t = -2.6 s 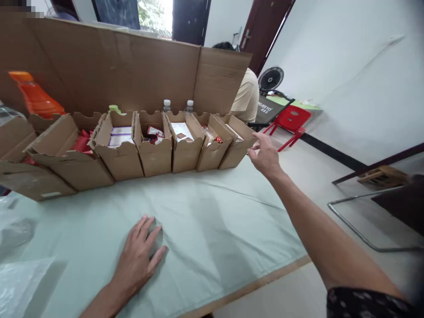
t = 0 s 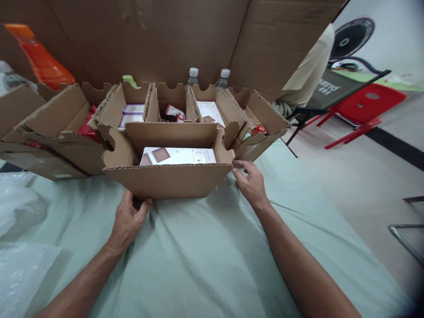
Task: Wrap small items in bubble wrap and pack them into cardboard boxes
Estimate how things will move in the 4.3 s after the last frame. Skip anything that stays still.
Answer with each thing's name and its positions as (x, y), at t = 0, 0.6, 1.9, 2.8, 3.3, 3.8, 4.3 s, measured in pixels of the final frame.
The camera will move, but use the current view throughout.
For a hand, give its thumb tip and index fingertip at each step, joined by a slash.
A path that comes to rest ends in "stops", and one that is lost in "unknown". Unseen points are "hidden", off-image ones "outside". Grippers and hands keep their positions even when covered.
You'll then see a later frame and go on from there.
cardboard box with white carton: (171, 166) (164, 176) stops
bubble wrap sheet: (23, 279) (23, 279) (122, 250) (170, 248) (163, 276) (160, 251) (169, 254)
left hand: (149, 197)/(145, 191) (151, 204)/(136, 182) outside (122, 279)/(135, 269) (110, 278)/(133, 255) (137, 255)/(138, 225) (157, 261)/(160, 229)
right hand: (234, 168)/(230, 163) (211, 185)/(212, 182) (156, 264)/(152, 260) (221, 289)/(209, 287) (207, 295)/(200, 271) (173, 248)/(176, 224) (175, 247)/(176, 225)

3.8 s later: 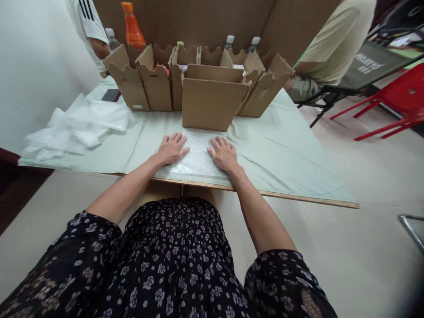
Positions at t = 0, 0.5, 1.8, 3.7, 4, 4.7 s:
left hand: (187, 149)/(186, 139) (199, 152)/(200, 142) (179, 151)/(178, 153) (179, 139)/(176, 139) (178, 139)/(178, 137) (184, 143)/(184, 142)
right hand: (208, 149)/(209, 142) (209, 148)/(209, 142) (226, 154)/(226, 154) unknown

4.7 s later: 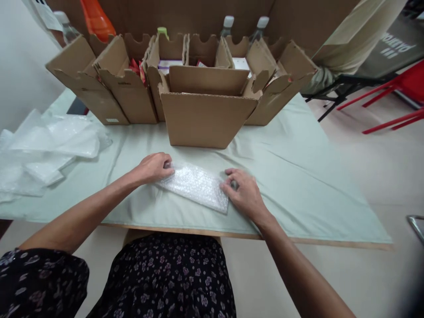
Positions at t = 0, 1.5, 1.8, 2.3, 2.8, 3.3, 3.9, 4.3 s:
bubble wrap sheet: (194, 185) (187, 184) (187, 182) (189, 182) (191, 180) (193, 179) (193, 183) (191, 196)
left hand: (170, 170)/(170, 167) (186, 218)/(187, 209) (178, 222)/(191, 206) (179, 200)/(185, 195) (180, 195)/(184, 189) (184, 190)/(186, 185) (185, 192)/(186, 182) (193, 199)/(195, 181)
right hand: (222, 183)/(226, 186) (213, 218)/(197, 200) (201, 212)/(195, 209) (203, 205)/(200, 187) (196, 216)/(189, 203) (205, 197)/(202, 185) (203, 192)/(199, 182) (203, 203)/(203, 182)

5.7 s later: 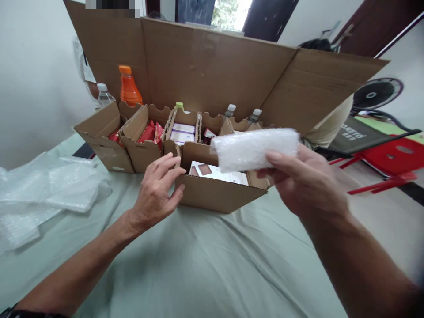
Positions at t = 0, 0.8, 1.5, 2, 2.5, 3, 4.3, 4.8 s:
cardboard box with white carton: (219, 181) (219, 181) (219, 181) (219, 181) (219, 181) (223, 215) (234, 250) (278, 283)
bubble wrap sheet: (254, 149) (187, 164) (185, 166) (186, 167) (187, 168) (179, 206) (210, 249) (241, 290)
left hand: (180, 181)/(187, 172) (179, 180)/(187, 171) (179, 180)/(188, 170) (179, 180)/(188, 171) (180, 190)/(173, 166) (188, 237)/(183, 207) outside/(192, 301) (234, 310)/(226, 252)
right hand: (262, 149)/(262, 147) (198, 162)/(179, 165) (184, 171)/(181, 170) (182, 174)/(181, 174) (284, 197)/(283, 187) (242, 245)/(242, 221) (293, 211)/(248, 185) unknown

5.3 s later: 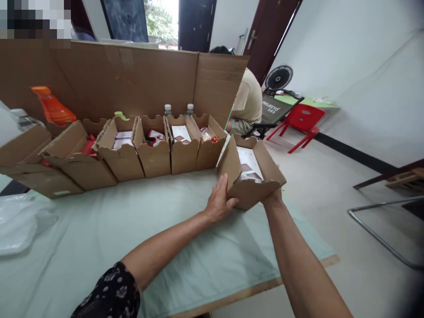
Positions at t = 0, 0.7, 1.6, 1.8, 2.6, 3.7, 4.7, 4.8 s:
cardboard box with white carton: (249, 173) (241, 152) (228, 143) stops
cardboard box with red and gold snack packet: (210, 142) (210, 142) (210, 142) (210, 142) (272, 248) (149, 169) (143, 175) (143, 175)
bubble wrap sheet: (17, 228) (17, 228) (17, 228) (17, 228) (17, 228) (17, 228) (3, 223) outside
left hand: (239, 200)/(229, 172) (226, 209)/(223, 189) (225, 209)/(224, 190) (223, 207)/(220, 188) (197, 219)/(193, 190) (125, 203)/(123, 184) (18, 210)/(9, 202) (4, 210)/outside
right hand: (264, 162)/(248, 159) (246, 168)/(245, 163) (242, 158)/(244, 157) (224, 150)/(224, 138) (321, 293)/(345, 262) (174, 192)/(178, 188) stops

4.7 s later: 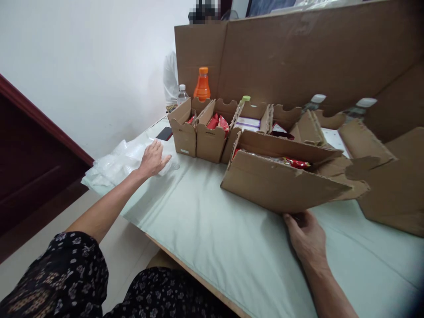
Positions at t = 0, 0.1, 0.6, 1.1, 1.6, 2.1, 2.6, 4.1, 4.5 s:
bubble wrap sheet: (161, 159) (161, 157) (204, 192) (232, 236) (238, 238) (246, 238) (246, 243) (246, 255) (244, 246)
left hand: (170, 156)/(166, 149) (172, 154)/(167, 143) (219, 181)/(216, 176) (229, 215)/(232, 214) (214, 207)/(219, 205) (236, 219)/(249, 215) (238, 229)/(242, 233) (215, 226)/(220, 212) (212, 215)/(217, 204)
right hand: (284, 212)/(287, 210) (284, 212)/(287, 208) (263, 256)/(266, 230) (269, 246)/(262, 242) (276, 241)/(268, 237) (271, 243)/(278, 252) (276, 244)/(280, 253) (287, 234)/(287, 222) (289, 231)/(290, 221)

